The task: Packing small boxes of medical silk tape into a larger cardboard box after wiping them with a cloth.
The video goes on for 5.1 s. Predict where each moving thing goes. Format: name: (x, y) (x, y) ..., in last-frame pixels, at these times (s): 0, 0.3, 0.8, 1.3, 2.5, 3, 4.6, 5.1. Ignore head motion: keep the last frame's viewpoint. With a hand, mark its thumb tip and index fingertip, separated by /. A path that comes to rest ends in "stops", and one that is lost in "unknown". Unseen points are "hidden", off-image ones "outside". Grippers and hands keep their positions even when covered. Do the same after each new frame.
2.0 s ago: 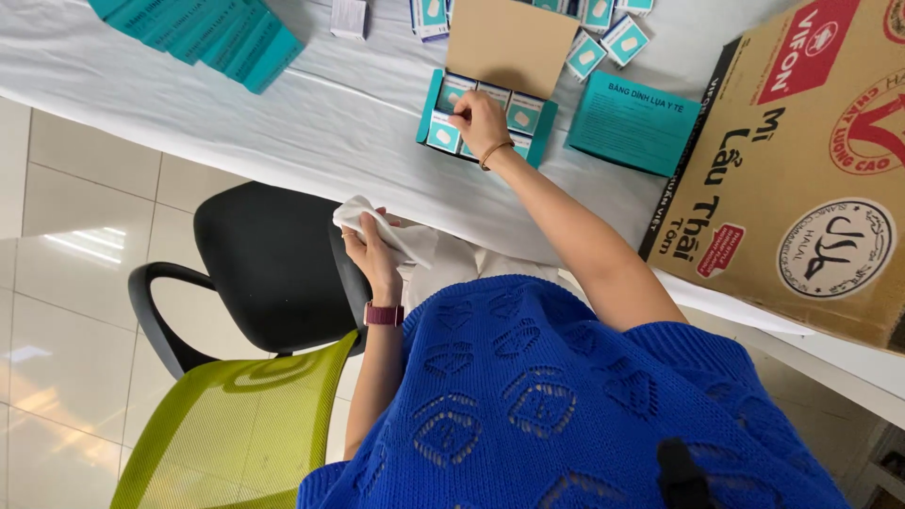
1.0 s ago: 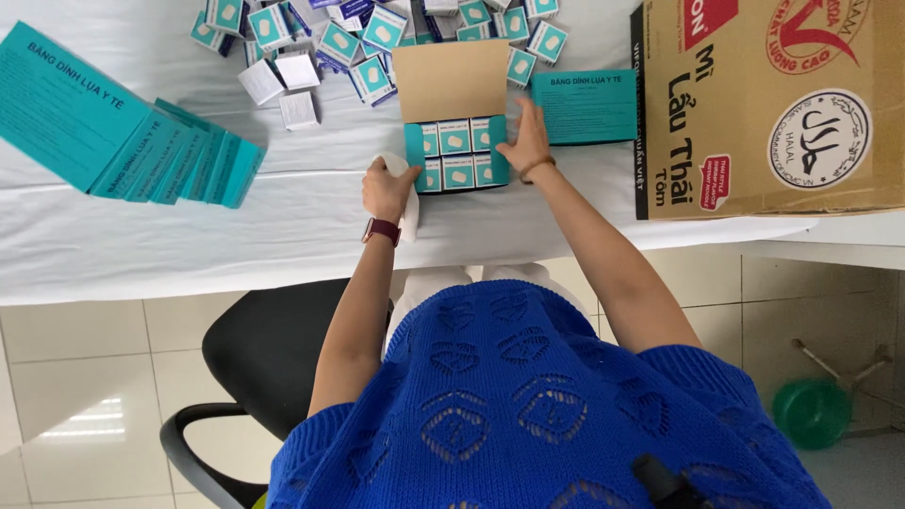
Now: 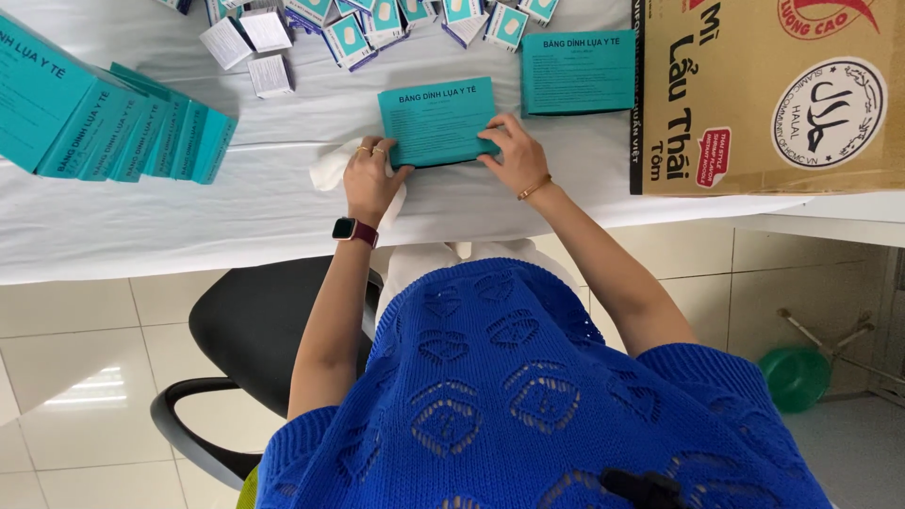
teal cardboard carton: (440, 123) (438, 123) (432, 121) (432, 119) (447, 136) (585, 81) (564, 99) (564, 99)
white cloth: (339, 170) (339, 167) (336, 168) (348, 165) (373, 139) (374, 165) (266, 207) (266, 207)
left hand: (409, 170)/(393, 141) (412, 165)/(393, 148) (404, 164)/(381, 143) (391, 187)/(359, 156) (386, 139)/(375, 134) (373, 163)/(352, 155) outside outside
right hand: (480, 161)/(480, 137) (479, 159)/(480, 138) (480, 155)/(484, 144) (481, 154)/(484, 151) (490, 139)/(506, 115) (638, 76)/(642, 61) unknown

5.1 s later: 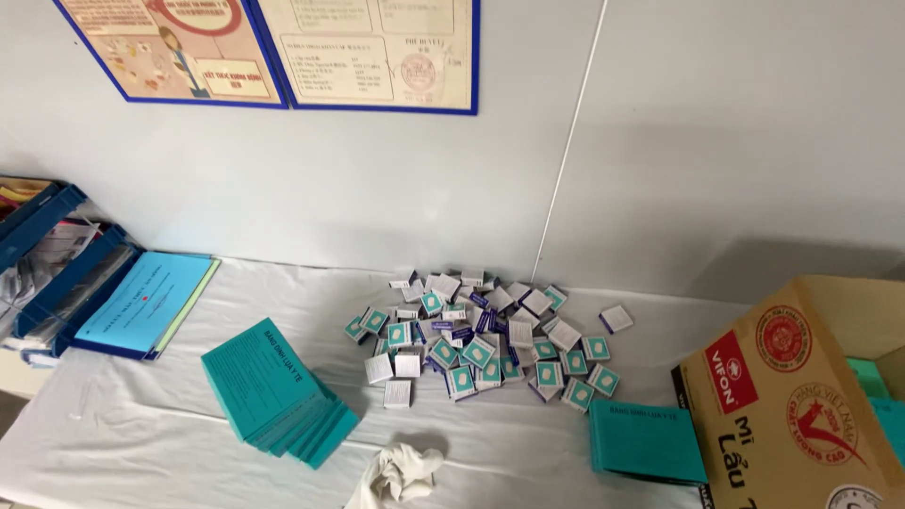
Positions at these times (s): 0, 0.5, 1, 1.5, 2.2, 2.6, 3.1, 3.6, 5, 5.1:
teal cardboard carton: (259, 376) (259, 376) (227, 386) (364, 383) (505, 434) (523, 437) (520, 441) (522, 438) (512, 442) (512, 442)
small teal and white tape box: (399, 393) (399, 393) (399, 393) (399, 393) (399, 393) (399, 393) (399, 393) (399, 393) (412, 370) (436, 365)
left hand: (205, 308)/(167, 307) (237, 367)/(189, 385) (248, 407)/(201, 432) (376, 432)/(361, 428) (513, 508)/(513, 485) (499, 479)/(495, 462) (505, 488)/(496, 461) (488, 474)/(485, 446) (421, 387)/(428, 368) (445, 388)/(448, 360)

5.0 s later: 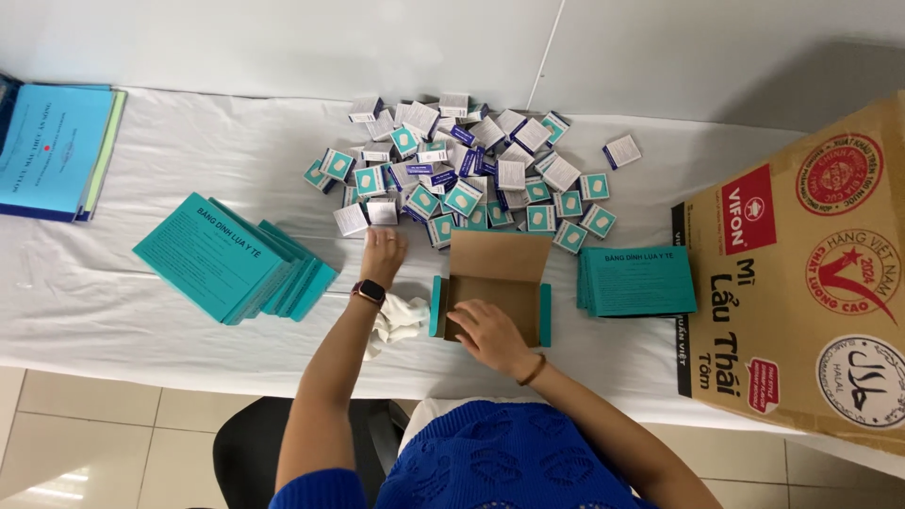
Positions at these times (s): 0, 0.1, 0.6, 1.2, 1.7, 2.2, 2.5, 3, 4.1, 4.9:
white cloth: (397, 320) (397, 320) (378, 320) (474, 303) (411, 283) (401, 289) (401, 288) (405, 240) (462, 289) (436, 282)
small teal and white tape box: (382, 235) (406, 230) (474, 304) (485, 304) (493, 305) (461, 293) stops
small teal and white tape box: (423, 201) (423, 201) (423, 201) (423, 201) (423, 201) (423, 201) (423, 201) (423, 201) hidden (468, 301)
left hand: (394, 252)/(399, 231) (418, 252)/(419, 223) (414, 322)/(399, 293) (456, 306)/(467, 270) (397, 298)/(415, 261) (428, 305)/(426, 292) (428, 306)/(430, 294) (421, 220)/(390, 197) (465, 290)/(444, 261) (424, 281)/(424, 270)
right hand: (460, 337)/(452, 313) (449, 332)/(445, 306) (489, 296)/(477, 290) (482, 313)/(479, 293) (492, 309)/(496, 293) (465, 320)/(475, 302) (470, 311)/(477, 297) (470, 318)/(479, 300) (462, 306)/(465, 283) (465, 321)/(468, 284)

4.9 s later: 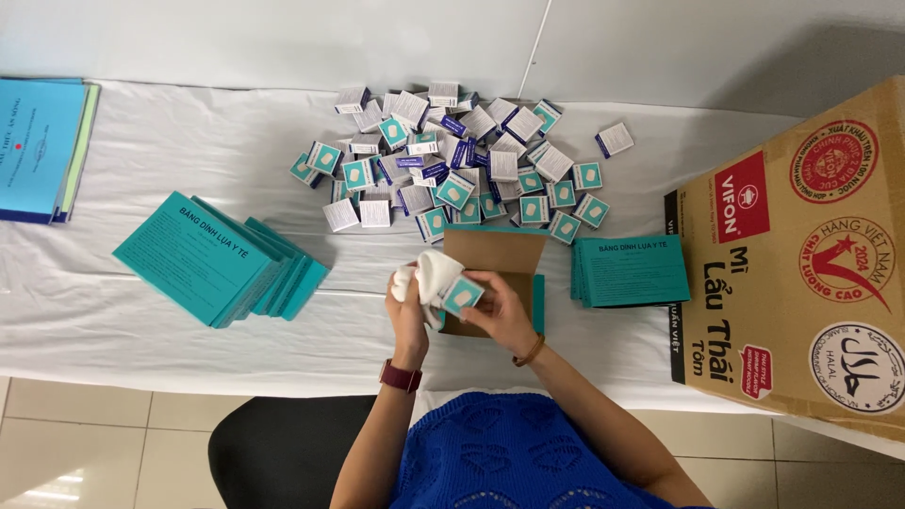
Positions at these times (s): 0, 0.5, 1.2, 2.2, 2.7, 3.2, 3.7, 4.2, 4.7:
white cloth: (427, 279) (461, 298) (411, 292) (412, 272) (409, 290) (453, 286) (448, 285) (458, 280) (444, 284)
small teal and white tape box: (461, 296) (477, 316) (479, 288) hidden hidden (482, 282) stops
small teal and white tape box: (433, 225) (433, 225) (433, 225) (453, 293) (479, 286) (457, 314) (460, 306) (477, 297) (498, 299)
left hand: (415, 277)/(414, 266) (463, 302)/(454, 285) (423, 307)/(397, 284) (436, 301)/(436, 275) (405, 309)/(393, 291) (437, 281)/(423, 274) (436, 279)/(433, 275) (454, 293)/(444, 275) (431, 289)/(420, 280)
right hand: (459, 317)/(459, 279) (483, 305)/(482, 294) (490, 298)/(494, 287) (472, 291)/(470, 270) (489, 290)/(486, 278) (458, 321)/(460, 300) (461, 320)/(466, 296) (474, 310)/(480, 284) (502, 311)/(499, 279)

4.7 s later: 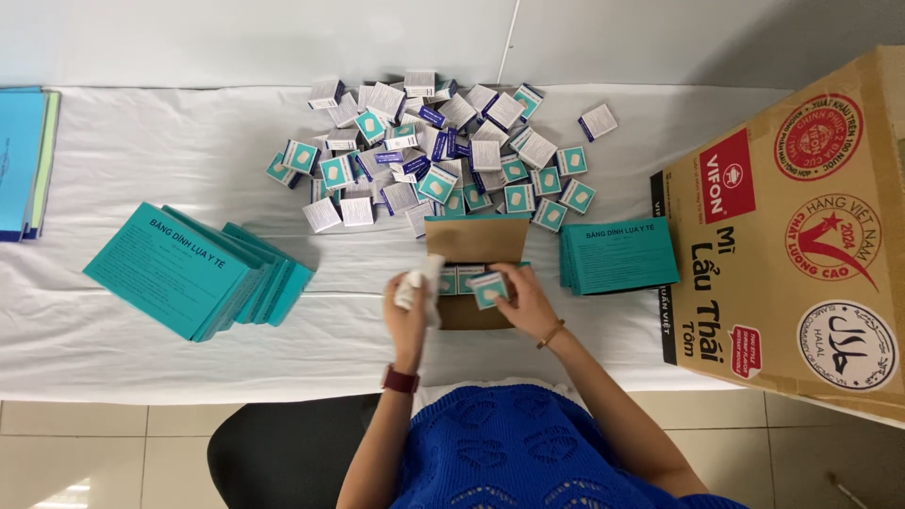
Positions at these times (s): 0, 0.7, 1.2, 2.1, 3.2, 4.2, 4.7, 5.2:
teal cardboard carton: (478, 288) (478, 288) (478, 288) (478, 272) (483, 272) (475, 267) stops
white cloth: (419, 288) (394, 294) (383, 284) (383, 284) (383, 284) (383, 284) (383, 284) (391, 284)
small teal and white tape box: (489, 290) (498, 277) (501, 269) hidden hidden (500, 257) stops
small teal and white tape box: (399, 198) (399, 198) (399, 198) (399, 198) (395, 262) (433, 270) (465, 288) (468, 277)
left hand: (421, 283)/(410, 275) (400, 303)/(374, 282) (399, 237)/(377, 220) (422, 279)/(422, 276) (405, 290)/(371, 254) (436, 289)/(417, 258) (458, 309)/(446, 268) (392, 301)/(381, 285)
right hand: (494, 302)/(489, 269) (503, 293)/(497, 262) (497, 289)/(489, 272) (478, 268)/(451, 282) (468, 274)/(456, 250) (504, 272)/(509, 251) (473, 277)/(461, 274) (481, 270)/(471, 265)

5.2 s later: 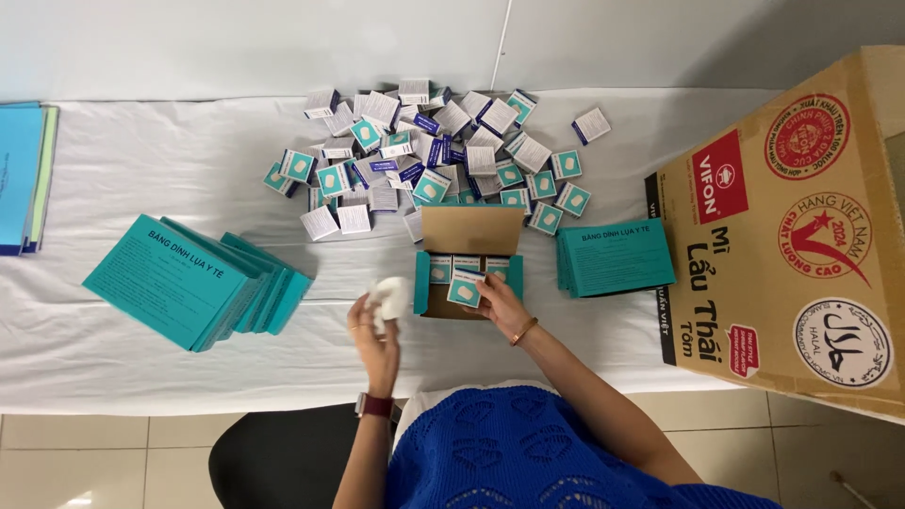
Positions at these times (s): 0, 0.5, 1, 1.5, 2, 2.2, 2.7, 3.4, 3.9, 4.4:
white cloth: (387, 300) (439, 300) (386, 294) (384, 295) (386, 289) (386, 289) (386, 289) (386, 289) (450, 314) (470, 314)
small teal and white tape box: (465, 288) (457, 321) (464, 303) (440, 302) (442, 294) stops
small teal and white tape box: (353, 218) (353, 218) (353, 218) (353, 218) (357, 212) (354, 202) (357, 245) (360, 251) (421, 293) (440, 301)
left hand: (390, 313)/(379, 298) (446, 309)/(434, 290) (395, 299)/(384, 295) (399, 301)/(383, 294) (378, 225)/(349, 203) (377, 221)/(361, 197) (354, 266)/(347, 242) (382, 289)/(376, 255) (425, 297)/(406, 294) (452, 307)/(467, 304)
right hand: (479, 281)/(468, 276) (457, 319)/(450, 301) (471, 295)/(482, 285) (459, 301)/(460, 290) (463, 308)/(463, 302) (464, 311)/(463, 306) (455, 312)/(453, 307) (456, 317)/(452, 309) (443, 298)/(427, 291) (461, 314)/(467, 292)

